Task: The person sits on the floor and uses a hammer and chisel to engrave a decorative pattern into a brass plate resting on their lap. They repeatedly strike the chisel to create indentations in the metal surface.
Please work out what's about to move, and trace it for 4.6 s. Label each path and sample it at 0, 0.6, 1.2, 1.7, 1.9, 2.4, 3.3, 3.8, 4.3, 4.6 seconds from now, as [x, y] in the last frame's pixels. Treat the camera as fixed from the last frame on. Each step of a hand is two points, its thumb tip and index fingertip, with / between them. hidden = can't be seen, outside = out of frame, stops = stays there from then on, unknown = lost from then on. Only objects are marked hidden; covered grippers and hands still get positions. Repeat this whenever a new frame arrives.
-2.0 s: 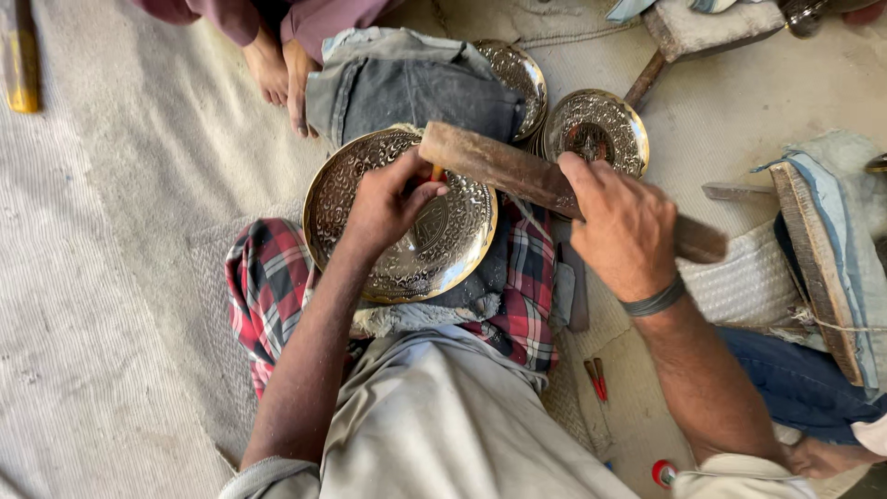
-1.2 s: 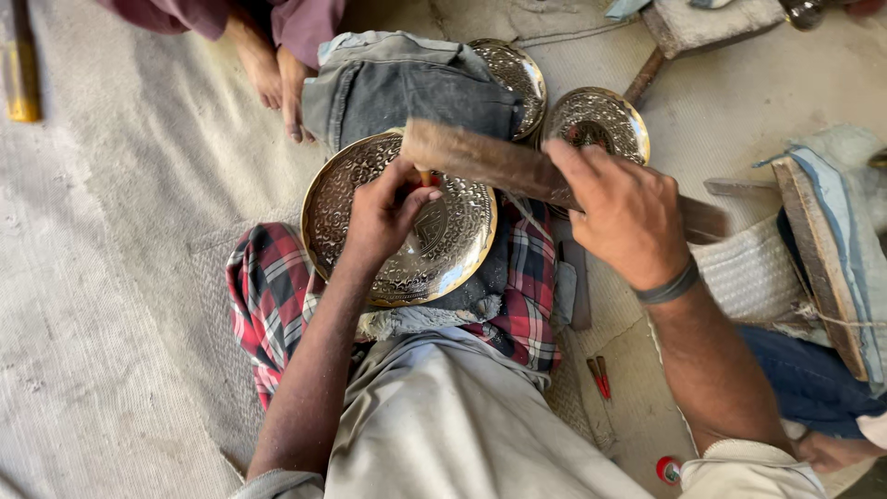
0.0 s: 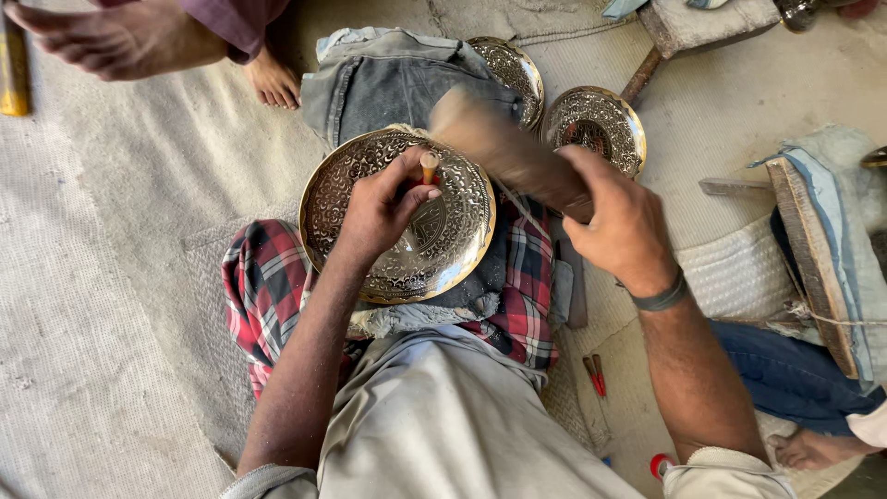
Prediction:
wooden mallet stick: [543, 172] [545, 164] [548, 184] [548, 178] [549, 178] [552, 193] [548, 220] [568, 208] [551, 251] [538, 260]
small orange-handled chisel: [428, 173] [431, 173] [433, 172] [434, 172] [434, 173] [437, 178] [440, 181] [439, 184] [414, 162] [440, 172]
left hand: [435, 192]/[428, 149] [438, 194]/[433, 148] [437, 195]/[432, 146] [438, 198]/[438, 150] [438, 200]/[441, 153] [440, 202]/[448, 157] [439, 205]/[455, 160] [437, 205]/[456, 164] [422, 188]/[413, 135] [443, 194]/[452, 151]
right hand: [564, 215]/[570, 145] [560, 210]/[574, 150] [567, 223]/[575, 160] [560, 225]/[578, 167] [560, 227]/[578, 170] [556, 234]/[574, 178] [558, 249]/[568, 198] [544, 251]/[572, 211] [521, 296]/[546, 268] [512, 305]/[538, 268]

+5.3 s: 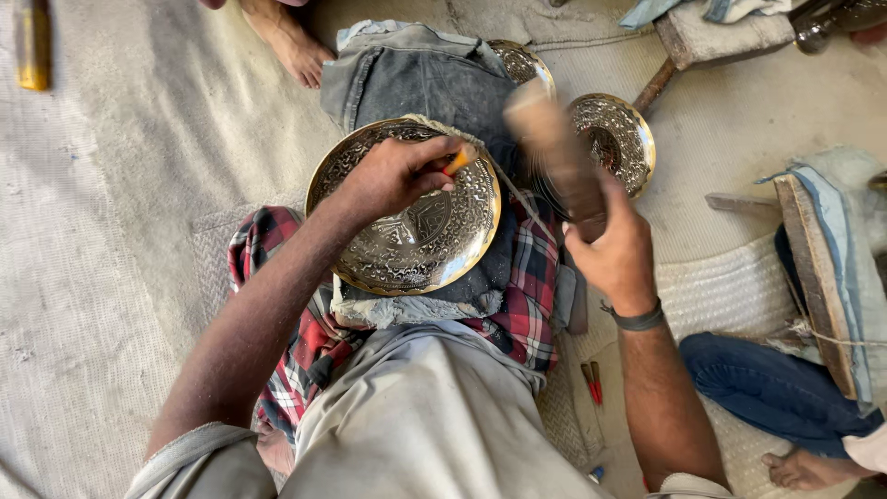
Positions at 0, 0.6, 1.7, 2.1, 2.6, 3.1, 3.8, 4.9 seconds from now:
wooden mallet stick: [571, 180] [552, 206] [542, 212] [600, 201] [540, 249] [560, 238] [580, 236] [552, 214]
small orange-handled chisel: [453, 164] [449, 167] [446, 170] [446, 170] [472, 177] [481, 187] [475, 183] [383, 64]
left hand: [457, 187]/[465, 144] [451, 186]/[462, 145] [448, 192]/[461, 158] [446, 191]/[460, 155] [466, 196]/[492, 160] [472, 205]/[504, 179] [468, 193]/[492, 171] [403, 91]/[390, 44]
right hand: [566, 225]/[596, 167] [560, 240]/[571, 182] [553, 252]/[570, 194] [549, 242]/[584, 205] [526, 288]/[550, 256] [532, 279]/[558, 247] [537, 267]/[568, 236] [510, 250]/[541, 218]

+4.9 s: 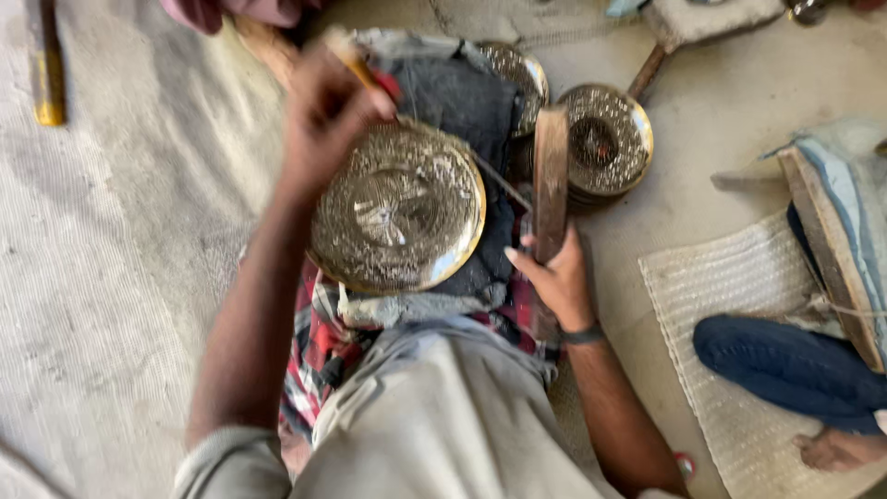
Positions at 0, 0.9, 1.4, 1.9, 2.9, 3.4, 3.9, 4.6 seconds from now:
wooden mallet stick: [550, 211] [526, 125] [553, 232] [552, 170] [539, 197] [571, 156] [545, 190] [549, 198]
small orange-handled chisel: [366, 76] [288, 150] [442, 147] [446, 153] [447, 160] [433, 159] [436, 163] [370, 163]
large engraved brass plate: [394, 207] [424, 202] [415, 213] stops
left hand: [387, 101]/[371, 57] [290, 144]/[256, 131] [446, 170]/[450, 126] [449, 172]/[456, 137] [445, 183]/[449, 144] [437, 186]/[440, 141] [438, 189]/[437, 152] [382, 183]/[373, 159]
right hand: [510, 250]/[540, 216] [504, 188]/[528, 139] [529, 274]/[560, 235] [550, 217]/[578, 174] [548, 230]/[565, 174] [546, 219]/[561, 156] [554, 224]/[565, 160] [535, 248]/[553, 198]

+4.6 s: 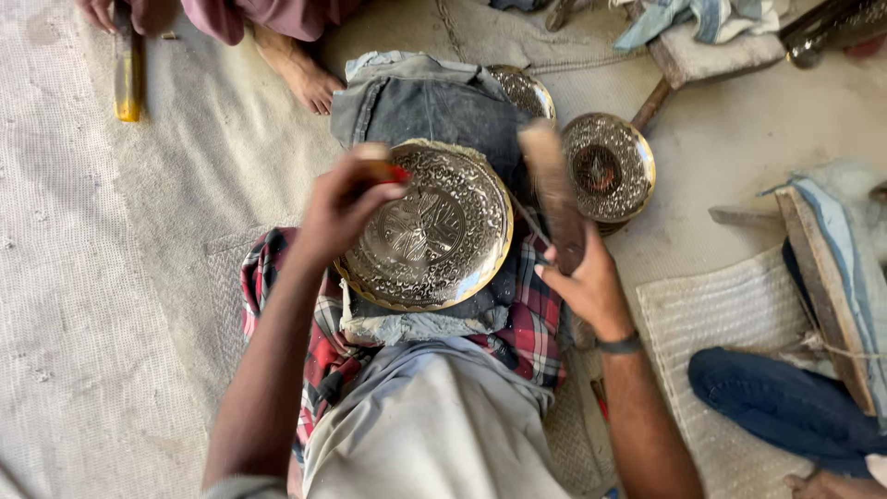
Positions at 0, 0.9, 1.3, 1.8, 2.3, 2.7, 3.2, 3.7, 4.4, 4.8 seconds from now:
wooden mallet stick: [559, 213] [573, 280] [569, 281] [552, 244] [538, 188] [556, 188] [588, 179] [552, 218] [552, 184] [551, 211]
small orange-handled chisel: [387, 171] [366, 240] [390, 235] [442, 194] [445, 190] [448, 185] [450, 184] [451, 181] [446, 187] [445, 188]
left hand: [397, 191]/[390, 167] [380, 256]/[362, 221] [404, 254]/[393, 217] [443, 213]/[448, 171] [449, 213]/[450, 179] [449, 205]/[454, 161] [450, 205]/[455, 163] [452, 205]/[454, 161] [450, 206]/[452, 164] [445, 207]/[449, 165]
right hand: [542, 263]/[562, 214] [548, 277]/[562, 265] [543, 279]/[557, 269] [529, 282]/[557, 256] [544, 231]/[559, 208] [553, 232]/[569, 192] [558, 231]/[572, 182] [564, 240]/[575, 191] [559, 229]/[572, 185] [554, 232]/[567, 177]

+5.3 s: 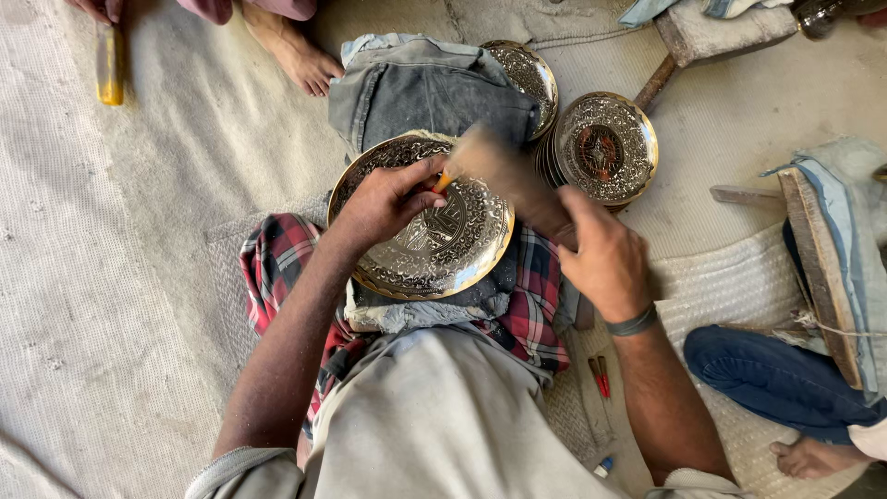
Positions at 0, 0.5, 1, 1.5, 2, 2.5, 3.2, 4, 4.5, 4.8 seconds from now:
wooden mallet stick: [538, 202] [542, 206] [524, 179] [524, 160] [548, 186] [543, 151] [543, 155] [541, 182] [540, 165] [580, 135]
small orange-handled chisel: [441, 183] [420, 176] [421, 174] [424, 175] [428, 174] [433, 172] stops
left hand: [444, 207]/[450, 160] [434, 191]/[414, 155] [435, 190]/[410, 159] [440, 193]/[421, 164] [442, 189]/[426, 161] [446, 189]/[431, 158] [447, 191]/[433, 155] stops
right hand: [558, 239]/[576, 182] [555, 245]/[574, 186] [539, 209]/[534, 137] [560, 195]/[542, 139] [577, 196]/[554, 137] [561, 212]/[558, 145] [561, 210]/[561, 140] [572, 214]/[562, 149] [562, 205]/[567, 140] [558, 208]/[568, 137]

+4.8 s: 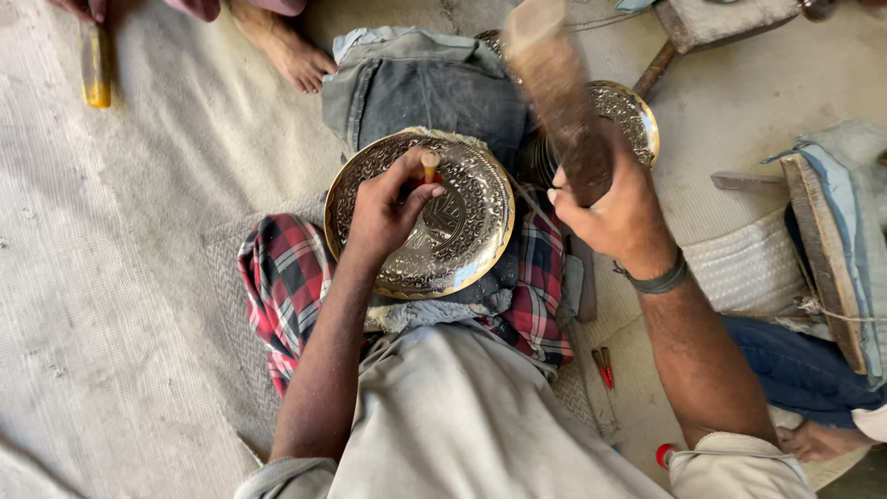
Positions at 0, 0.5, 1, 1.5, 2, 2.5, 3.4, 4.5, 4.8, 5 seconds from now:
wooden mallet stick: [574, 128] [573, 121] [565, 151] [543, 221] [552, 175] [571, 189] [559, 209] [571, 212] [551, 217] [544, 219]
small orange-handled chisel: [430, 172] [430, 171] [428, 174] [443, 157] [456, 157] [460, 165] [466, 175] [459, 182] stops
left hand: [439, 194]/[426, 152] [440, 193]/[429, 150] [438, 193]/[430, 153] [447, 180]/[445, 130] [458, 182]/[465, 135] [462, 192]/[471, 147] [459, 202]/[478, 159] [455, 206]/[478, 164] stops
right hand: [554, 201]/[562, 130] [556, 193]/[567, 125] [554, 214]/[565, 148] [528, 266]/[549, 229] [563, 222]/[581, 168] [554, 241]/[581, 197] [547, 256]/[571, 212] [544, 262]/[572, 222] stops

